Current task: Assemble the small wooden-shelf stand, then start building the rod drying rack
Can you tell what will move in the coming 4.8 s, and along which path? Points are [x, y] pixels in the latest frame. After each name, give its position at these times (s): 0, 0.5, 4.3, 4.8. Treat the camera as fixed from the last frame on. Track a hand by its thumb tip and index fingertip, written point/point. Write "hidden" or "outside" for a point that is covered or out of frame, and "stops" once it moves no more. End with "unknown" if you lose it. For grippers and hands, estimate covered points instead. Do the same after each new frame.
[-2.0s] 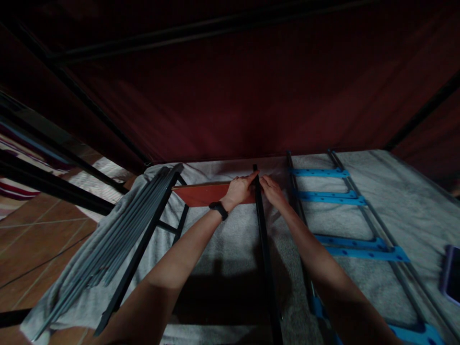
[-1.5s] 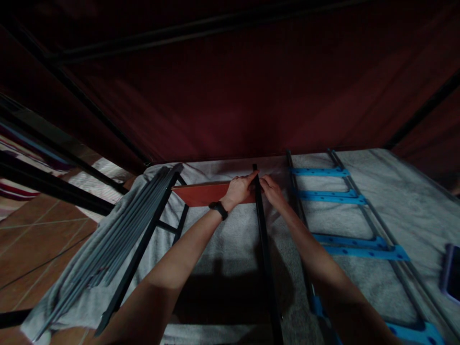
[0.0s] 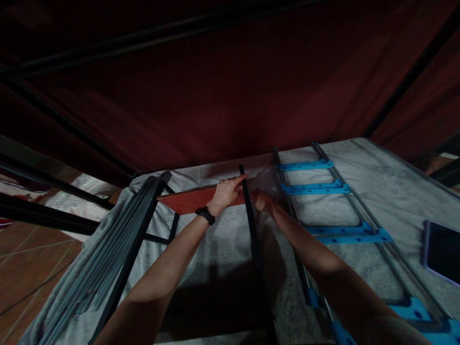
left hand: [241, 188]/[247, 176] [242, 188]/[247, 176] [223, 191]/[227, 186] [194, 185]/[197, 174]
right hand: [252, 201]/[249, 203] [253, 201]/[251, 201] [252, 203]/[250, 204] [252, 185]/[252, 191]

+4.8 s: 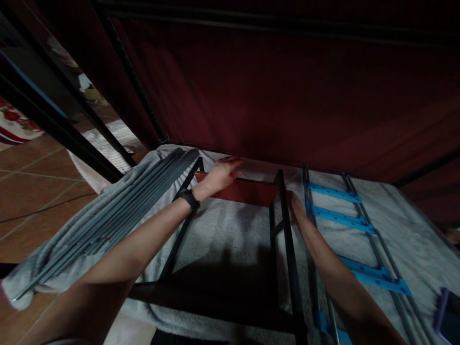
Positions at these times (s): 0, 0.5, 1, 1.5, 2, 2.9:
small wooden-shelf stand with black metal frame: [226, 244] [223, 241] [224, 246] [225, 254] [232, 280] [242, 250]
left hand: [239, 172]/[243, 162] [200, 166]/[201, 170] [201, 170]/[200, 169] [194, 165]/[195, 164] [172, 134]/[174, 135] [86, 169]/[129, 165]
right hand: [286, 192]/[282, 197] [280, 180]/[275, 184] [281, 182]/[283, 181] [295, 179]/[296, 178] [349, 163]/[347, 162] outside/[413, 233]

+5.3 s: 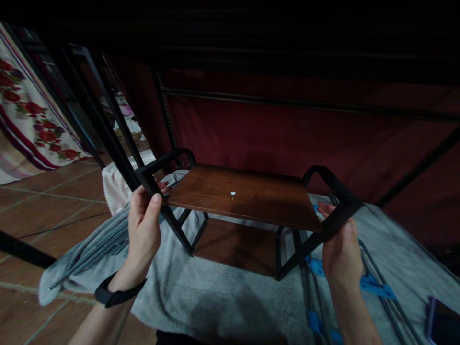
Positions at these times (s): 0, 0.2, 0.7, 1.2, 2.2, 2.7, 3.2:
left hand: [159, 197]/[155, 183] [142, 194]/[153, 183] [137, 191]/[160, 184] [153, 208]/[167, 203] [151, 207]/[169, 200] [162, 209]/[177, 204] unknown
right hand: [348, 222]/[332, 211] [337, 208]/[329, 203] [318, 204]/[318, 198] [313, 247]/[313, 244] [303, 257]/[303, 247] [287, 269]/[289, 251] [283, 266]/[284, 251]

